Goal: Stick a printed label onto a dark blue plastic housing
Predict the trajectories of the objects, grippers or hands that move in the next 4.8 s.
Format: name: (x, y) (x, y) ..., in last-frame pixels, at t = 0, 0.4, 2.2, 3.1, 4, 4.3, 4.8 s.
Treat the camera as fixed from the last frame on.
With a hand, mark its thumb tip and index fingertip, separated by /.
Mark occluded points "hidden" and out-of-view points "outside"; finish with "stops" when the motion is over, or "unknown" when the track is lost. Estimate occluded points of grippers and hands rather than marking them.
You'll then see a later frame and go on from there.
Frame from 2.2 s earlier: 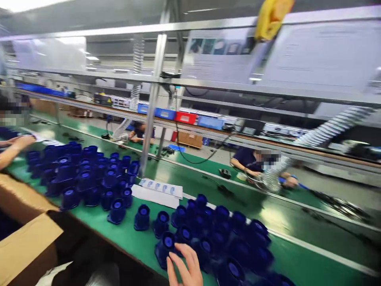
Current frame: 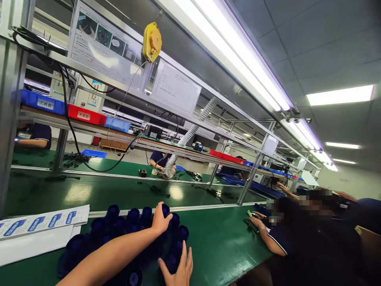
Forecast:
white label backing sheet: (40, 222) (40, 222) (40, 222) (40, 222) (40, 222) (40, 222) (44, 212)
dark blue plastic housing: (165, 211) (170, 197) hidden hidden hidden hidden hidden
dark blue plastic housing: hidden hidden (88, 230) (140, 207) (155, 209) hidden hidden
left hand: (170, 215)/(164, 203) (174, 201)/(168, 192) (66, 243)/(73, 224) (65, 232)/(68, 223) (68, 231)/(72, 225) (68, 232)/(71, 226) (66, 246)/(70, 229)
right hand: (163, 255)/(184, 241) (186, 238)/(205, 240) (90, 263)/(88, 256) (113, 211)/(122, 206) (150, 204)/(157, 201) (112, 197)/(117, 197) (73, 218)/(88, 212)

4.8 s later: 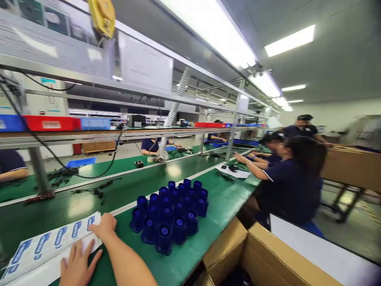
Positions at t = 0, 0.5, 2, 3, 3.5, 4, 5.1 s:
white label backing sheet: (55, 239) (62, 233) (81, 276) (81, 277) (87, 271) (88, 273) (99, 265)
left hand: (93, 256)/(91, 241) (91, 253)/(96, 244) (108, 284)/(103, 280) (105, 273)/(104, 280) (89, 285)/outside outside outside
right hand: (89, 231)/(101, 220) (101, 221)/(103, 223) (122, 267)/(123, 266) (123, 258)/(124, 260) (116, 259)/(117, 265) (118, 258)/(119, 265) (130, 247)/(131, 252)

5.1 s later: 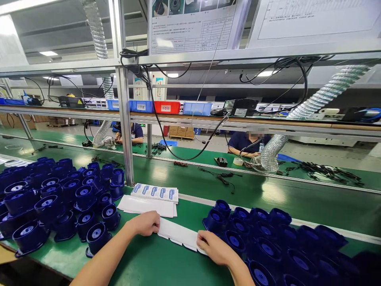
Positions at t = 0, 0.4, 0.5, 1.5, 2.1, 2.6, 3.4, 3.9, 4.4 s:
dark blue plastic housing: (214, 221) (214, 221) (214, 221) (214, 221) (214, 221) (214, 221) (202, 224) (177, 215) (181, 229)
blue and white printed label: hidden hidden hidden hidden (161, 232) (216, 198) (213, 198) (191, 202) (196, 193)
white label backing sheet: (176, 233) (178, 238) (178, 238) (188, 241) (164, 217) (159, 206) (151, 206) stops
left hand: (156, 232)/(156, 236) (152, 236)/(154, 240) (151, 235)/(154, 240) (158, 236)/(155, 236) (147, 203)/(147, 208) (164, 222)/(172, 211) (176, 240)/(174, 212) (176, 225)/(169, 201) (188, 255)/(178, 216)
right hand: (201, 241)/(202, 247) (204, 245)/(205, 249) (204, 245)/(205, 249) (163, 241)/(158, 234) (172, 239)/(165, 234) (209, 220)/(215, 203) (200, 215)/(213, 201) (181, 222)/(193, 208) (187, 221)/(197, 201)

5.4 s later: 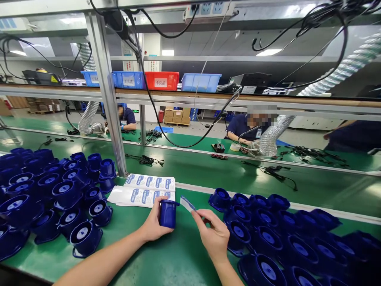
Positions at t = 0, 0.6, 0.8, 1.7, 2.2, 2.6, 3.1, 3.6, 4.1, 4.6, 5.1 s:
dark blue plastic housing: (168, 214) (170, 207) (172, 208) (171, 208) (171, 207) (171, 207) (171, 207) (170, 207) (171, 207) (173, 209) (176, 212)
blue and white printed label: (188, 205) (185, 218) (184, 219) (181, 221) stops
left hand: (173, 229)/(168, 200) (175, 228)/(171, 201) (177, 229)/(172, 203) (176, 231)/(172, 203) (176, 231)/(173, 203) (176, 230)/(173, 203) (176, 230)/(173, 203) (176, 230)/(173, 203) (176, 230)/(173, 203) (176, 230)/(174, 204) (178, 230)/(177, 207)
right hand: (195, 213)/(196, 215) (190, 214)/(195, 224) (188, 217)/(193, 227) (186, 219)/(191, 229) (185, 219)/(190, 227) (186, 219)/(190, 228) (185, 218)/(190, 227) (185, 218)/(190, 227) (185, 219)/(190, 228) (188, 212)/(191, 204) (175, 223)/(180, 207)

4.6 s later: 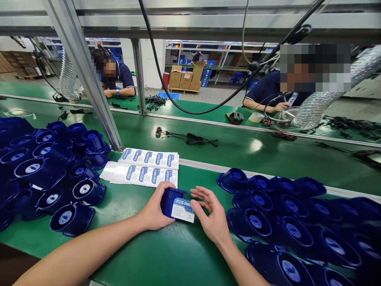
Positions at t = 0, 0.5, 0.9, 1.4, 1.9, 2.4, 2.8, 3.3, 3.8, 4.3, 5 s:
dark blue plastic housing: (173, 203) (176, 206) (178, 209) (176, 201) (179, 196) (176, 204) (175, 204) (176, 207) (176, 208) (177, 207) (175, 211)
blue and white printed label: (183, 210) (184, 210) (186, 212) (182, 204) (185, 198) (179, 206) (178, 205) (179, 209) (180, 209) (181, 208) (181, 214)
left hand: (176, 218)/(176, 189) (179, 218)/(179, 193) (181, 222)/(181, 197) (183, 215)/(171, 186) (175, 207)/(169, 177) (173, 214)/(177, 194) (172, 216)/(175, 195) (176, 219)/(176, 199) (179, 221)/(177, 202) (180, 219)/(178, 195) (183, 217)/(178, 198)
right hand: (193, 200)/(197, 188) (176, 210)/(183, 191) (174, 223)/(186, 198) (184, 205)/(187, 189) (182, 214)/(184, 193) (176, 216)/(179, 190) (175, 218)/(178, 192) (178, 219)/(178, 193) (180, 222)/(178, 197) (183, 224)/(178, 197) (183, 210)/(179, 200)

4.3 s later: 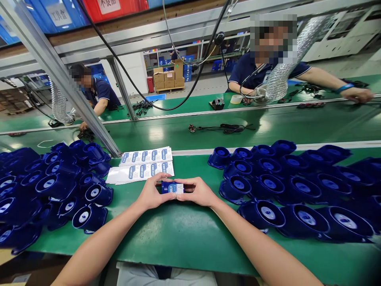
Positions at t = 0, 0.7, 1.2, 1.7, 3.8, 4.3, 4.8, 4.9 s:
left hand: (176, 196)/(172, 179) (178, 194)/(172, 181) (172, 179)/(171, 174) (168, 181)/(169, 171) unknown
right hand: (178, 199)/(173, 181) (177, 189)/(174, 183) (174, 203)/(174, 185) (172, 202)/(180, 188) unknown

